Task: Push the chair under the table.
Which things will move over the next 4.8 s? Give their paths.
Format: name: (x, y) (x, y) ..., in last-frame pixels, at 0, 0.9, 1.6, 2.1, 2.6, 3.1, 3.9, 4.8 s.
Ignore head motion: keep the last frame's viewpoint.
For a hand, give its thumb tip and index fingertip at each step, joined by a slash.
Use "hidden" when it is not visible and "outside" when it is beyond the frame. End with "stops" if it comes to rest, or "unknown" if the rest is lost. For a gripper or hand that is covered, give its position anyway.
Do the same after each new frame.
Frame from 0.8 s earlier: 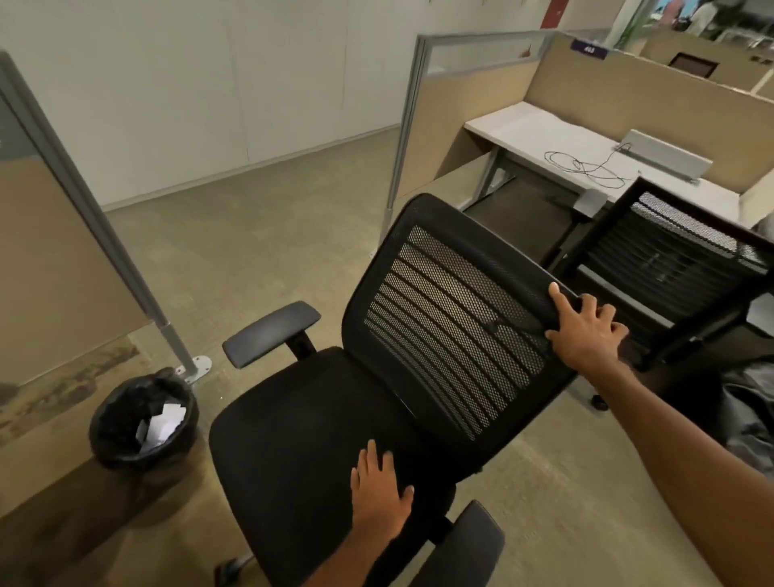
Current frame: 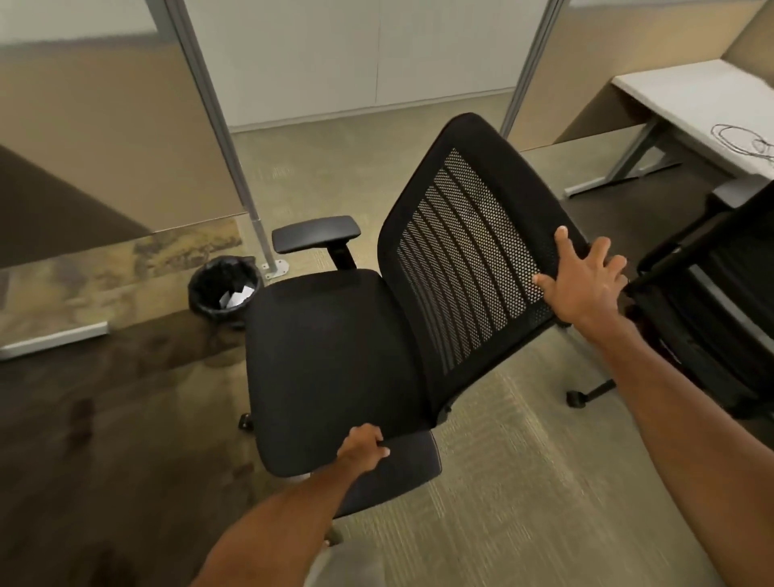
black mesh-back office chair: (405, 339) (431, 300) (491, 278) (507, 254) (501, 230) (492, 209) (504, 171) (441, 179)
left hand: (389, 450)/(380, 440) (467, 291)/(448, 294) (565, 187)/(516, 184) (557, 182)/(517, 181) (548, 176)/(516, 177) (535, 170)/(504, 172) (529, 155)/(497, 206) (450, 160)/(433, 214)
right hand: (538, 275)/(563, 230) (536, 180)/(523, 184) (518, 170)/(487, 151) (508, 177)/(481, 161) (500, 184)/(473, 186) (494, 177)/(463, 183) (534, 156)/(470, 171) (460, 160)/(402, 172)

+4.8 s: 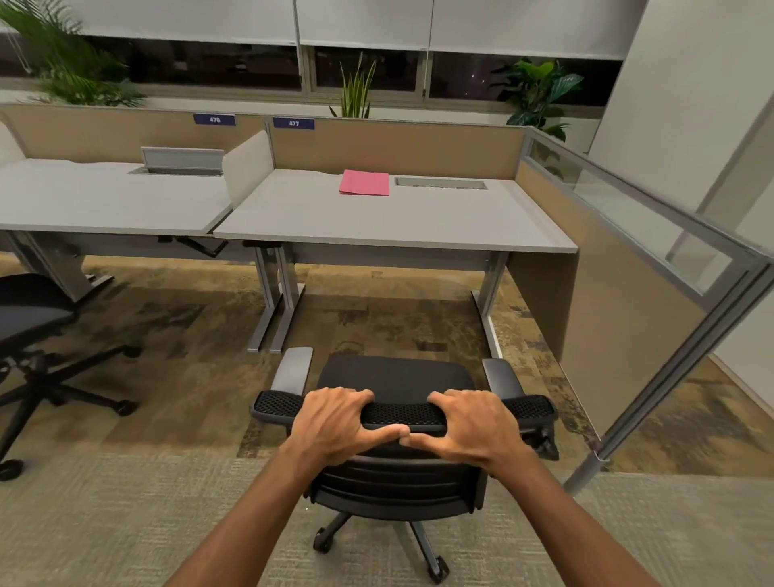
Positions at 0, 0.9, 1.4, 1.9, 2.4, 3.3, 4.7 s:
black mesh-back office chair: (399, 430) (362, 332) (349, 299) (357, 281) (370, 259) (386, 240) (386, 237)
left hand: (405, 427)/(363, 411) (376, 328)/(342, 326) (356, 300)/(327, 297) (360, 277)/(335, 278) (366, 252)/(345, 254) (387, 225)/(368, 231) (386, 208)/(374, 216)
right hand: (402, 438)/(429, 405) (373, 331)/(400, 325) (353, 303)/(382, 298) (357, 277)/(382, 277) (366, 249)/(387, 255) (387, 226)/(403, 229) (394, 206)/(404, 215)

